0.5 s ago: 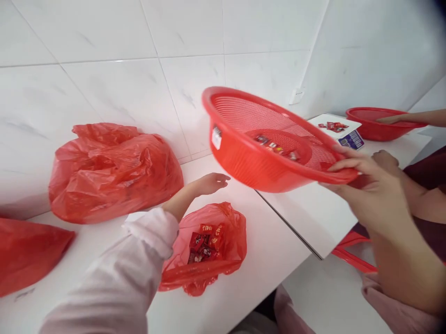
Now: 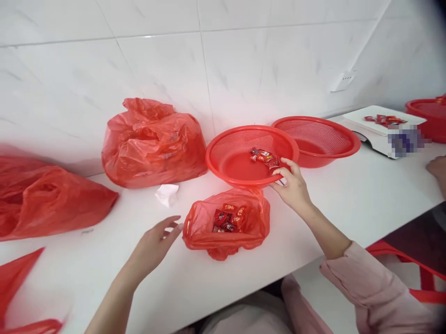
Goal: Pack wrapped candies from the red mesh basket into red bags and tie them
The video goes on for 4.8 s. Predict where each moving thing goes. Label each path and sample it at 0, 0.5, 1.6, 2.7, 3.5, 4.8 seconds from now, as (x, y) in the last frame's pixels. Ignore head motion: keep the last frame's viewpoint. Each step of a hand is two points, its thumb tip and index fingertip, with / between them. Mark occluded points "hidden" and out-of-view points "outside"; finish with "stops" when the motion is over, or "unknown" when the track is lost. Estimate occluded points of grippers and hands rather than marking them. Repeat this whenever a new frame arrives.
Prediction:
small red plastic bag: (226, 224) (227, 233) (189, 202) (194, 206) (207, 227) (216, 235)
left hand: (183, 223)/(183, 217) (194, 253)/(191, 259) (122, 128)/(162, 131) (175, 192)/(191, 188) (154, 239)/(162, 248) (202, 233)/(209, 226)
right hand: (270, 181)/(273, 177) (255, 209)/(260, 204) (195, 114)/(196, 112) (190, 172)/(179, 172) (239, 202)/(241, 207) (225, 210)/(223, 208)

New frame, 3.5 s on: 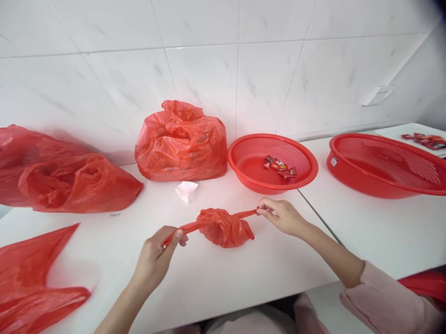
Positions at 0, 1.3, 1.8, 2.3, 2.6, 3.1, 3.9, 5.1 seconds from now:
small red plastic bag: (226, 227) (231, 237) (237, 229) (237, 251) (232, 252) (212, 232) (207, 249) (202, 251)
left hand: (180, 230)/(184, 240) (218, 233)/(225, 227) (189, 234)/(190, 258) (250, 242)/(252, 236) (225, 228)/(231, 243) (214, 226)/(218, 224) (204, 226)/(199, 217) (173, 234)/(176, 239)
right hand: (260, 208)/(261, 212) (243, 213)/(241, 212) (261, 200)/(267, 199) (213, 199)/(218, 196) (216, 207)/(211, 205) (229, 224)/(227, 220) (207, 231)/(208, 226) (216, 240)/(210, 248)

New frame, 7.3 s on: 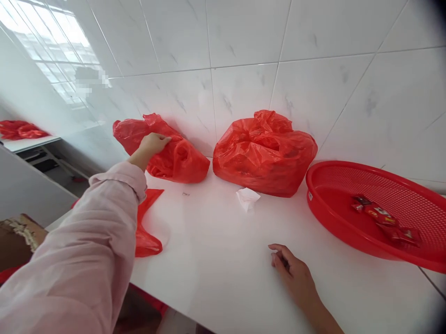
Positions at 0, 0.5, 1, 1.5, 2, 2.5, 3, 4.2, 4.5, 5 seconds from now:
small red plastic bag: (169, 148) (167, 101) (301, 275) (315, 273) (336, 286) (347, 279) (288, 250) (331, 295) (345, 306) (337, 295)
left hand: (171, 141)/(167, 141) (164, 116)/(163, 109) (279, 248)/(275, 241) (245, 227)/(241, 228) (294, 257)/(308, 254) (291, 247)/(290, 243) (254, 233)/(254, 232) (274, 259)/(289, 244) (289, 261)/(298, 244) (283, 257)/(290, 242)
right hand: (273, 256)/(269, 252) (274, 255)/(269, 252) (312, 253)/(294, 242) (387, 274)/(374, 279) (390, 300)/(369, 284) outside/(430, 307) (334, 290)/(324, 271) (413, 265)/(370, 240) (396, 240)/(384, 227) (390, 253)/(378, 238)

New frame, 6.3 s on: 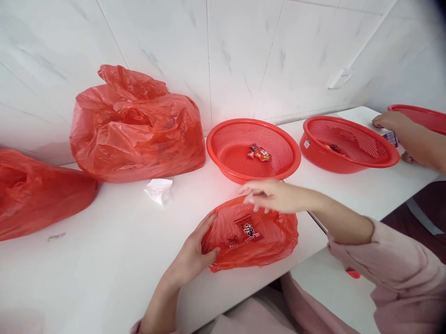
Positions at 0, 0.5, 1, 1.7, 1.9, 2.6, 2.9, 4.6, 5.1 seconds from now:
red and yellow wrapped candy: (261, 155) (258, 154) (260, 154) (256, 217) stops
small red wrapped candy: hidden hidden (246, 152) (246, 152) (246, 152) (245, 154) (244, 152) (231, 215) (231, 215)
dark red wrapped candy: hidden hidden hidden (257, 151) (257, 151) hidden hidden hidden (236, 162)
left hand: (214, 248)/(218, 212) (216, 256)/(214, 212) (218, 251)/(213, 212) (222, 246)/(210, 209) (221, 247)/(211, 209) (221, 247)/(211, 210) (220, 247)/(212, 210) (222, 247)/(212, 209) (222, 243)/(210, 207)
right hand: (249, 200)/(238, 195) (257, 161)/(256, 149) (257, 160)/(257, 157) (249, 205)/(238, 203) (253, 177)/(242, 175) (247, 157)/(242, 149) (246, 160)/(243, 158) unknown

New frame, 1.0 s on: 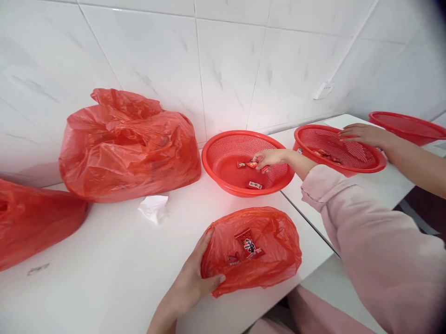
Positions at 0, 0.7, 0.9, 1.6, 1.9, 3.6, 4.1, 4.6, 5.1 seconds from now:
small red plastic bag: (252, 250) (246, 249) (249, 246) (249, 247) (249, 246) (249, 247) (249, 247) (248, 260) (243, 254)
red mesh basket: (247, 163) (247, 163) (247, 163) (247, 163) (247, 163) (247, 163) (247, 163) (256, 169) (262, 168)
red and yellow wrapped candy: (255, 165) (256, 231) stops
small red wrapped candy: (241, 165) (241, 165) (241, 165) (241, 166) (240, 163) (230, 231) stops
dark red wrapped candy: hidden (253, 166) (253, 166) hidden hidden hidden (233, 177) (234, 268) (234, 268)
left hand: (218, 274)/(211, 229) (222, 268)/(208, 226) (221, 269)/(209, 226) (221, 269)/(210, 227) (221, 269)/(210, 227) (222, 269)/(210, 226) (222, 265)/(208, 224) (224, 266)/(210, 226) (204, 253)/(189, 228)
right hand: (253, 172)/(253, 169) (248, 222)/(237, 219) (250, 193)/(239, 190) (243, 168)/(238, 160) (242, 171)/(239, 169) unknown

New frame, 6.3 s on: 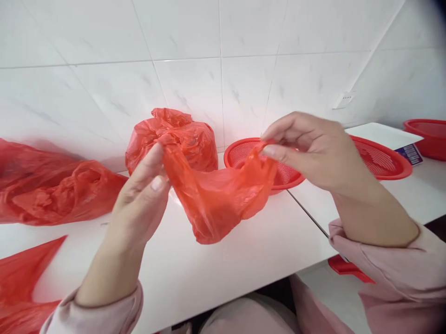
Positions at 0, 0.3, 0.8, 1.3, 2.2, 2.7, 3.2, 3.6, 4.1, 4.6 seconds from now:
small red plastic bag: (218, 198) (208, 209) (213, 212) (218, 206) (220, 226) (223, 229) (223, 240) (223, 241) (223, 232) (222, 238)
left hand: (166, 176)/(167, 141) (222, 197)/(223, 179) (211, 171)/(216, 178) (207, 191)/(213, 189) (181, 226)/(188, 227) (201, 215)/(201, 225) (212, 220)/(213, 230) (211, 225)/(212, 233) (192, 236)/(193, 249) (218, 221)/(225, 225)
right hand: (266, 149)/(263, 144) (205, 173)/(194, 175) (221, 179)/(223, 178) (216, 175)/(206, 176) (253, 202)/(253, 206) (239, 203)/(236, 204) (230, 217)/(228, 221) (230, 217)/(230, 222) (257, 200)/(265, 213) (218, 205)/(227, 207)

